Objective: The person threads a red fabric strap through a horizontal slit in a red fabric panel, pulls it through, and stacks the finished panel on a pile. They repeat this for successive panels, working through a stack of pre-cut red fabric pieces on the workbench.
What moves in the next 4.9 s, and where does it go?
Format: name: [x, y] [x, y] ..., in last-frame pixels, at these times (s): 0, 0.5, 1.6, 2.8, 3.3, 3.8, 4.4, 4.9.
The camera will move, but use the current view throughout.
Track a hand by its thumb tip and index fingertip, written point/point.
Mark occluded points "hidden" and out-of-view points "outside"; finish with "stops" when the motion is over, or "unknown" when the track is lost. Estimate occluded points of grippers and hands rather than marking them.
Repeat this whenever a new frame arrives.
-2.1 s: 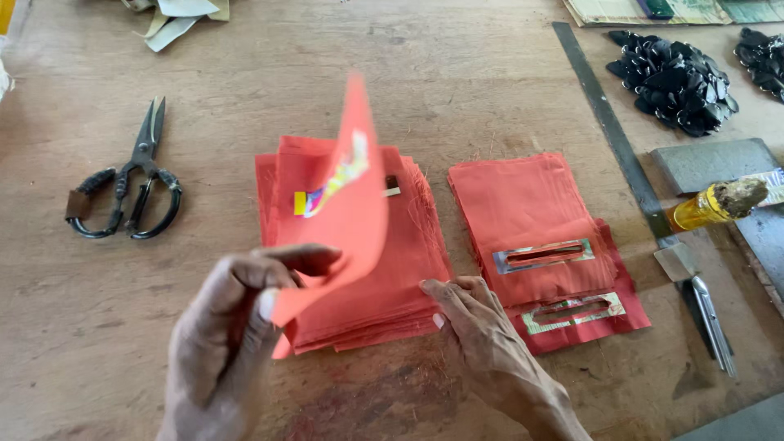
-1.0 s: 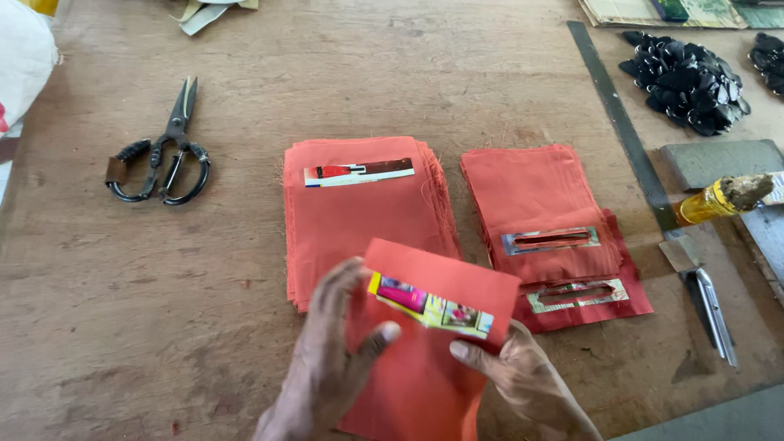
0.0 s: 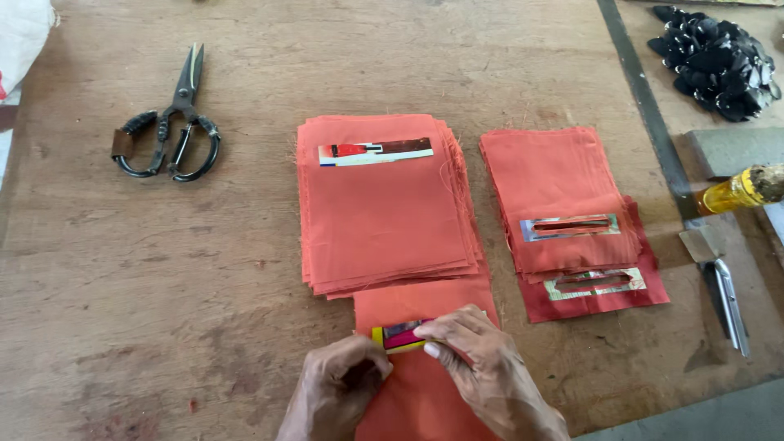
red fabric panel with yellow and magenta strip: [424, 377] [427, 387] [434, 396] [443, 398] stops
left hand: [383, 368]/[384, 363] [375, 378]/[383, 371] [393, 364]/[394, 349] [383, 358]/[398, 342] [397, 343]/[383, 331] [399, 344]/[383, 332] [400, 350]/[384, 329] [373, 376]/[389, 360]
right hand: [430, 348]/[424, 331] [418, 350]/[415, 334] [430, 363]/[414, 349] [441, 375]/[417, 347] [442, 372]/[412, 347] [442, 381]/[414, 349] stops

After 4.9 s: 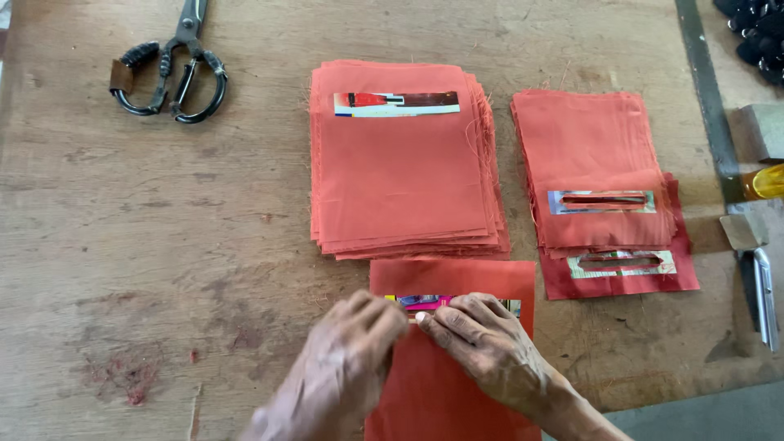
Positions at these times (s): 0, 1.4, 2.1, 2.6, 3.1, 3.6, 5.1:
left hand: [379, 341]/[397, 326] [401, 379]/[425, 320] [402, 380]/[416, 320] [453, 366]/[457, 320] [456, 374]/[467, 323] [447, 375]/[462, 323] [439, 392]/[448, 338]
right hand: [448, 349]/[424, 317] [487, 357]/[459, 317] [507, 356]/[486, 318] [504, 357]/[483, 319] [504, 347]/[489, 318] [504, 360]/[492, 322] [484, 308]/[486, 295]

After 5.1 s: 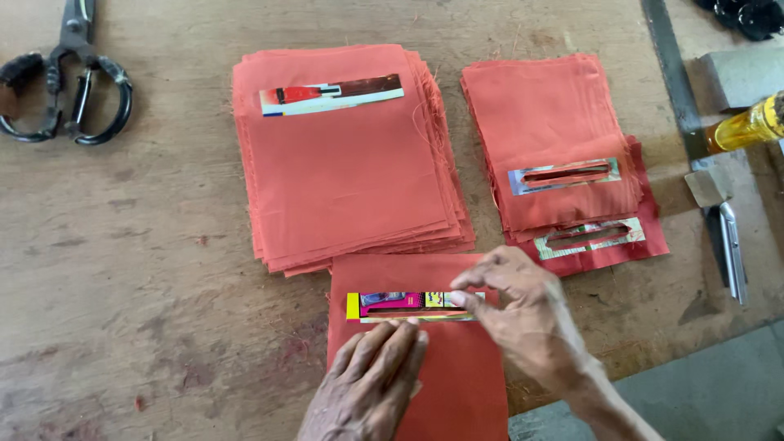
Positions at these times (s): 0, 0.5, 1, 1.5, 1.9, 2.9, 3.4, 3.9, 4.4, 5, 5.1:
left hand: [418, 387]/[421, 333] [442, 369]/[445, 314] [434, 371]/[447, 321] [435, 370]/[445, 320] [426, 378]/[433, 320] [431, 383]/[430, 326] [428, 380]/[426, 324] [427, 377]/[426, 330] [431, 405]/[428, 356] [376, 369]/[359, 336] [365, 356]/[345, 322]
right hand: [454, 297]/[454, 283] [472, 339]/[470, 311] [468, 341]/[463, 316] [475, 348]/[462, 322] [476, 320]/[479, 307] [463, 322]/[467, 313] [444, 319]/[456, 313] [476, 326]/[486, 323] [421, 315]/[431, 316] [425, 297]/[431, 288] [410, 283]/[418, 257]

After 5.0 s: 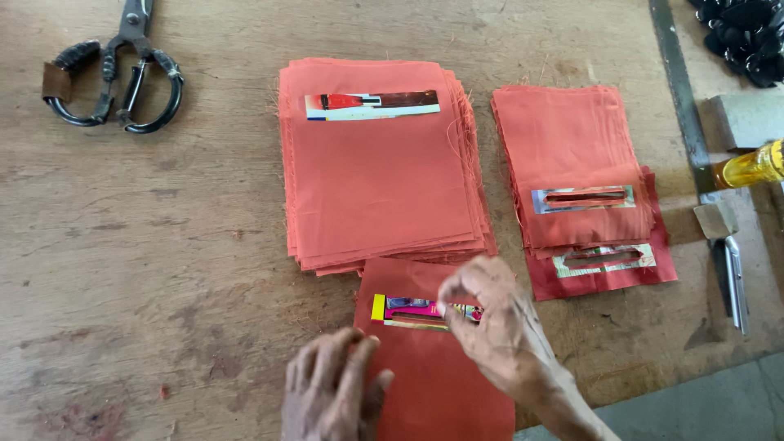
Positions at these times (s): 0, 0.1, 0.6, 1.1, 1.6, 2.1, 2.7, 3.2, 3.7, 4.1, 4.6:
red fabric panel with yellow and magenta strip: [431, 364] [432, 363] [433, 365] [390, 298] [400, 289] [418, 291] [431, 283] stops
left hand: [386, 375]/[371, 341] [377, 362]/[360, 326] [371, 333]/[362, 310] [314, 333]/[298, 266] [350, 306]/[352, 292] [364, 349]/[354, 309] [389, 353]/[389, 330] [392, 352]/[393, 337] [373, 371]/[388, 348] stops
right hand: [441, 306]/[447, 299] [428, 292]/[437, 267] [406, 299]/[351, 280] [477, 283]/[474, 275] [491, 316]/[506, 289] [407, 356]/[410, 329] [425, 339]/[415, 325] [439, 353]/[412, 335] [436, 367]/[413, 338] [439, 361]/[409, 336] [437, 373]/[412, 336]

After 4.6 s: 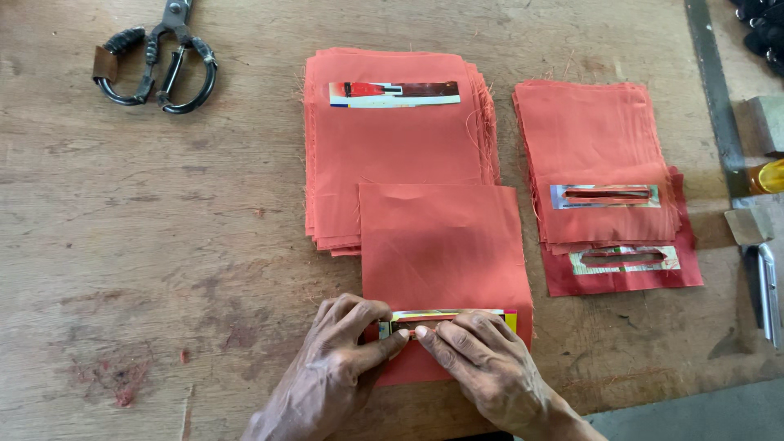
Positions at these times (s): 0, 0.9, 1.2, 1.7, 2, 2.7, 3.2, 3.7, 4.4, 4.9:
left hand: [386, 360]/[405, 335] [393, 333]/[392, 318] [406, 334]/[402, 316] [400, 382]/[413, 337] [397, 391]/[412, 345] [405, 385]/[420, 331] [411, 382]/[419, 332] [402, 380]/[413, 330] [433, 391]/[448, 339] [442, 392]/[446, 337]
right hand: [448, 366]/[425, 327] [452, 371]/[422, 327] [452, 372]/[425, 329] [452, 371]/[428, 330] [467, 371]/[443, 327] [467, 375]/[442, 330] [479, 375]/[450, 330] [495, 379]/[465, 330] [492, 367]/[469, 327] [498, 384]/[474, 335]

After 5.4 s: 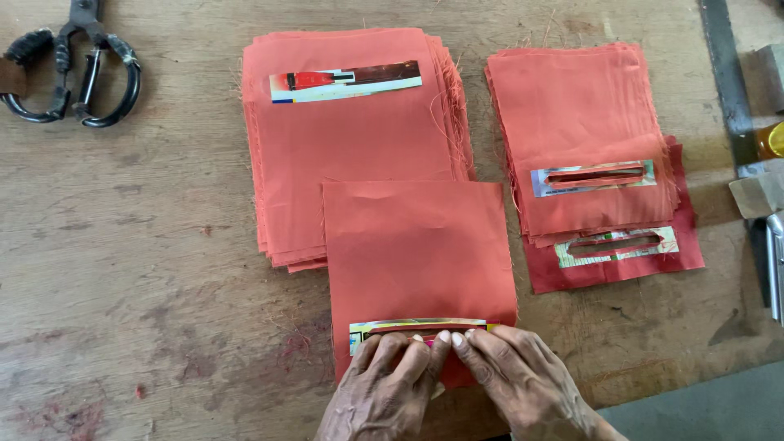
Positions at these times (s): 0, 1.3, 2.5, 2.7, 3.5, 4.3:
left hand: [439, 386]/[443, 332] [440, 400]/[446, 340] [442, 394]/[454, 337] [443, 397]/[454, 338] [454, 406]/[456, 341] [438, 385]/[441, 331]
right hand: [488, 389]/[465, 334] [503, 365]/[478, 336] [489, 368]/[478, 339] [495, 381]/[478, 339] [501, 389]/[477, 339] [481, 336]/[498, 323]

